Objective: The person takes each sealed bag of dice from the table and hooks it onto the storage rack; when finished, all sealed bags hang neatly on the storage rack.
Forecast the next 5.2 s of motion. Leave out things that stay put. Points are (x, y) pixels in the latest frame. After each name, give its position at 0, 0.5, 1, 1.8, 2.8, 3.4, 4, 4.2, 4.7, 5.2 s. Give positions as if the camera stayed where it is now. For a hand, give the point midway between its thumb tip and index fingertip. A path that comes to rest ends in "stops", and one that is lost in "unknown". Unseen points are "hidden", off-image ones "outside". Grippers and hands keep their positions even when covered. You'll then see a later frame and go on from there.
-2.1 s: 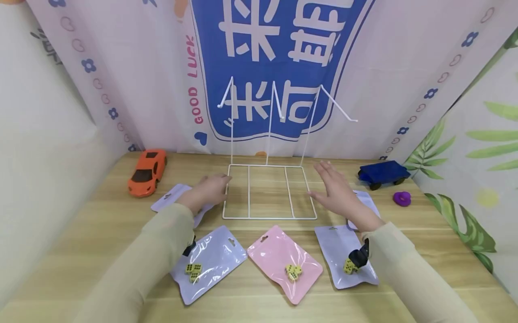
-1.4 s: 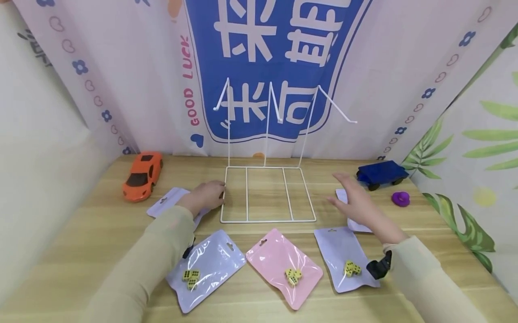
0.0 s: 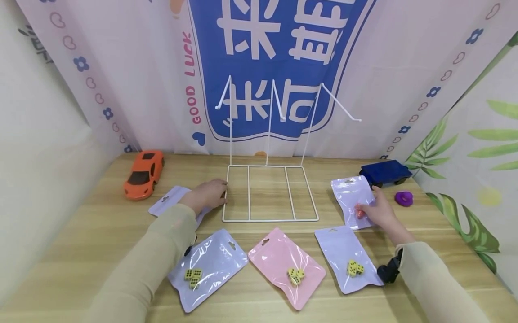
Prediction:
purple bag with orange dice: (355, 202) (350, 179) (355, 148) (333, 133) (319, 114) stops
purple bag with yellow dice: (348, 259) (348, 259) (348, 259) (348, 259) (348, 259) (348, 259) (348, 259) (348, 259) (347, 259) (341, 250)
right hand: (359, 195) (353, 179) (358, 147) (340, 133) (327, 116) (328, 123) (337, 188) (336, 230) (334, 249) (329, 234)

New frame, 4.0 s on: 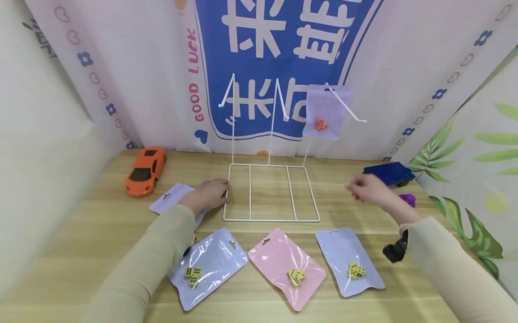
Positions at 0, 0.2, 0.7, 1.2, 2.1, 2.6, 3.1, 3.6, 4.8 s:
purple bag with yellow dice: (349, 261) (349, 261) (348, 262) (342, 252) (355, 181) (364, 154) (356, 154) (345, 141) (331, 120)
right hand: (340, 189) (338, 232) (335, 251) (331, 235) (354, 175) (365, 142) (355, 144) (347, 134) (334, 121)

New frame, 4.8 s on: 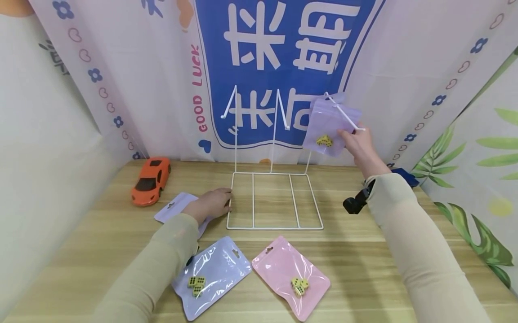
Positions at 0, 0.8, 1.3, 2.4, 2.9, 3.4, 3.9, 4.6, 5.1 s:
pink bag with yellow dice: (291, 276) (291, 276) (291, 276) (297, 259) (298, 177) (287, 160) (284, 145) (279, 123) (279, 121)
right hand: (334, 129) (332, 139) (307, 222) (297, 242) (297, 184) (287, 161) (282, 149) (277, 131) (276, 126)

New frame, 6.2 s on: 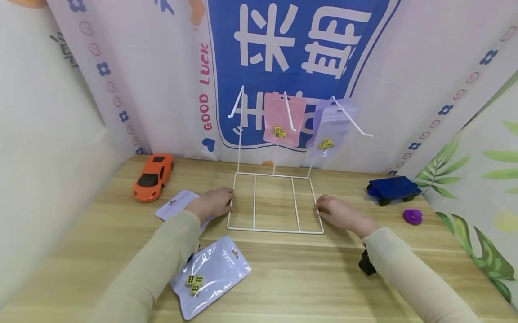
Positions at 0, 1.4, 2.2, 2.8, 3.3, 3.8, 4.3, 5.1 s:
purple bag with yellow dice: (180, 207) (197, 213) (196, 215) (205, 216) (211, 181) (231, 148) (239, 135) (244, 118)
left hand: (226, 202) (186, 212) (169, 214) (177, 204) (192, 161) (208, 116) (214, 115) (222, 97)

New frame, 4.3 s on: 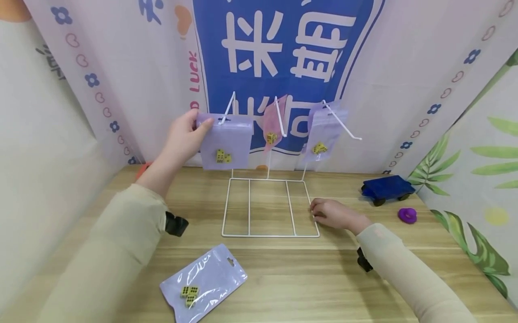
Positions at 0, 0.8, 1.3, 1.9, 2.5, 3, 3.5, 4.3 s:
purple bag with yellow dice: (226, 142) (232, 124) (236, 123) (232, 119) stops
purple bag with yellow dice: (204, 284) (204, 284) (204, 284) (204, 284) (207, 284) (209, 270) (219, 170) hidden
left hand: (203, 121) (212, 104) (208, 99) (211, 208) (205, 269) (212, 239) (199, 157) unknown

